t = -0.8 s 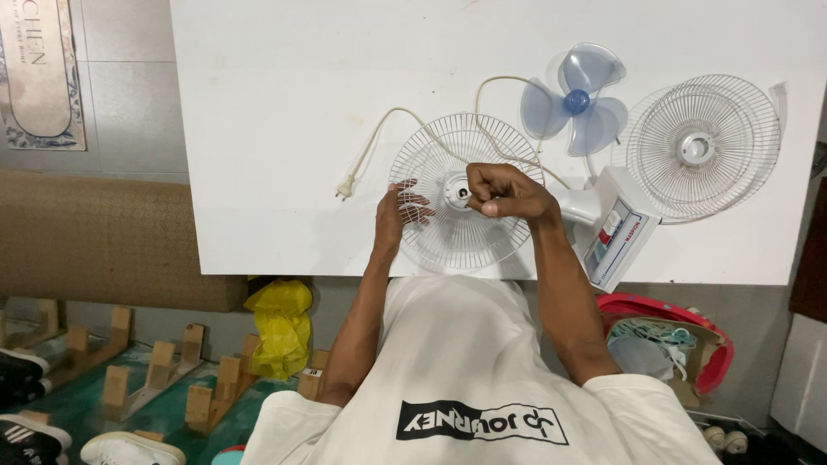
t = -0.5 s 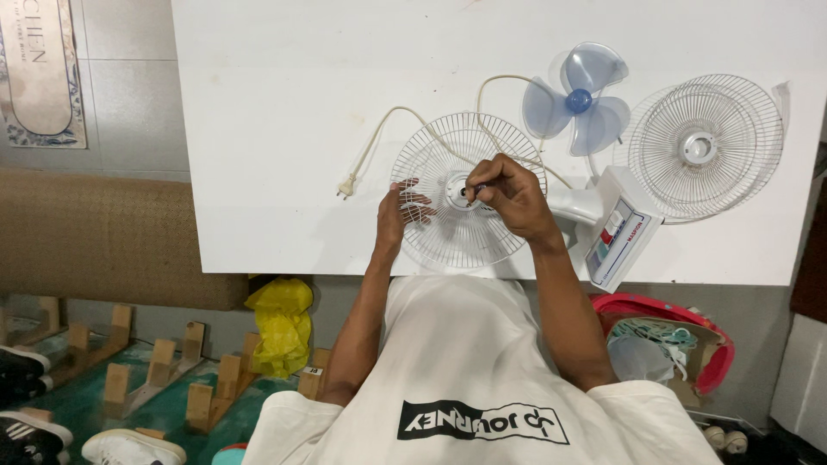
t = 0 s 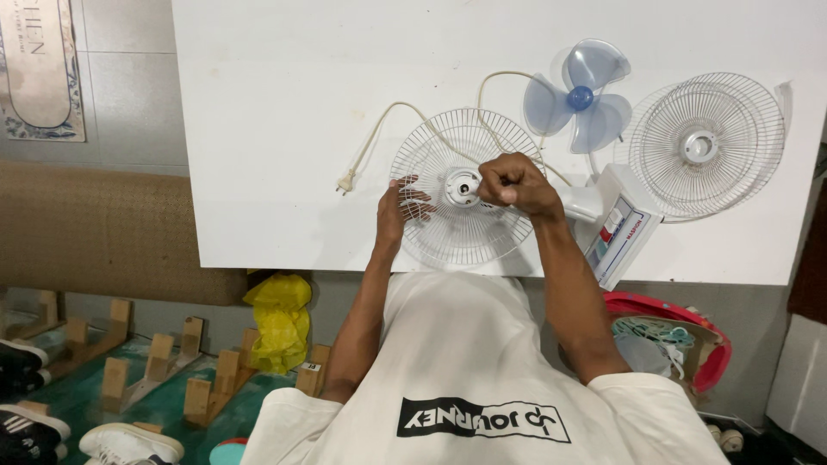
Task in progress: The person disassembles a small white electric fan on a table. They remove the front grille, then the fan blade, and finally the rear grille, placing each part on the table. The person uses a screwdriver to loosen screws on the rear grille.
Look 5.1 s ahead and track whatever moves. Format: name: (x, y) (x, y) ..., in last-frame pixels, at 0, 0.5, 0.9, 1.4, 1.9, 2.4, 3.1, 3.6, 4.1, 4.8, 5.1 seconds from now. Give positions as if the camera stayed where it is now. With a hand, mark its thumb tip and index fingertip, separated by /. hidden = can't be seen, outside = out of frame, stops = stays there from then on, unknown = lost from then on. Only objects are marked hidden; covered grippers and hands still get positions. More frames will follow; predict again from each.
right hand: (507, 191)/(511, 194) (493, 195)/(483, 187) (495, 203)/(509, 207) (469, 181)/(491, 177) (485, 198)/(487, 188) (496, 198)/(483, 189) (496, 197)/(491, 191) (486, 191)/(477, 184) (466, 203)/(486, 184) (474, 205)/(479, 184) (478, 191)/(483, 184)

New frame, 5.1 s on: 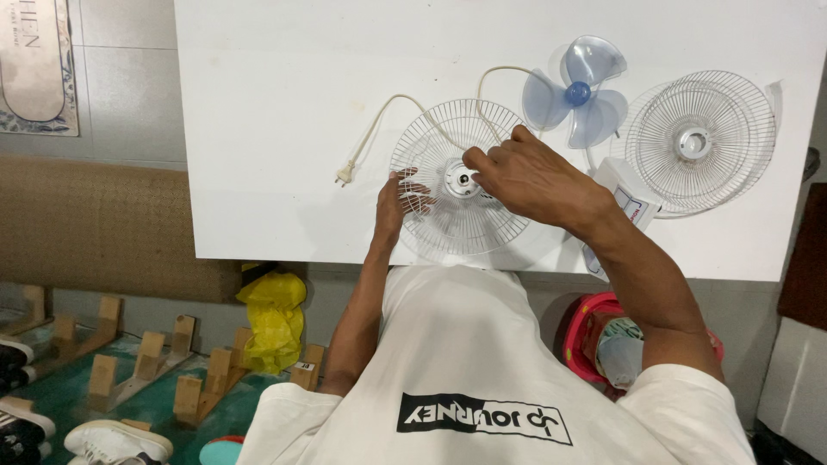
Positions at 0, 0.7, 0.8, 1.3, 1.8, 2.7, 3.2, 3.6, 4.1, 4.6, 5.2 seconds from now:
purple-handled screwdriver: (478, 177) (480, 173) (481, 172) (488, 175) (492, 177) (495, 183) (505, 188) (515, 190) (521, 187) (564, 179) (576, 206)
small metal screw: hidden hidden hidden hidden hidden hidden hidden hidden hidden (474, 176) (513, 185)
left hand: (391, 171)/(415, 172) (392, 171)/(415, 172) (392, 170)/(415, 173) (401, 176)/(413, 173) (457, 194)/(450, 171) (475, 190)/(472, 181) (472, 189)/(472, 182) (470, 191)/(471, 182) (471, 190)/(469, 183) (475, 182)/(472, 176) (509, 180)/(510, 185)
right hand: (480, 177)/(485, 171) (480, 177)/(474, 161) (484, 176)/(471, 155) (487, 181)/(485, 164) (482, 193)/(494, 174) (494, 199)/(495, 176) (492, 198)/(505, 177) (499, 195)/(511, 175) (506, 195)/(516, 181) (556, 175)/(564, 171) (557, 197)/(555, 202)

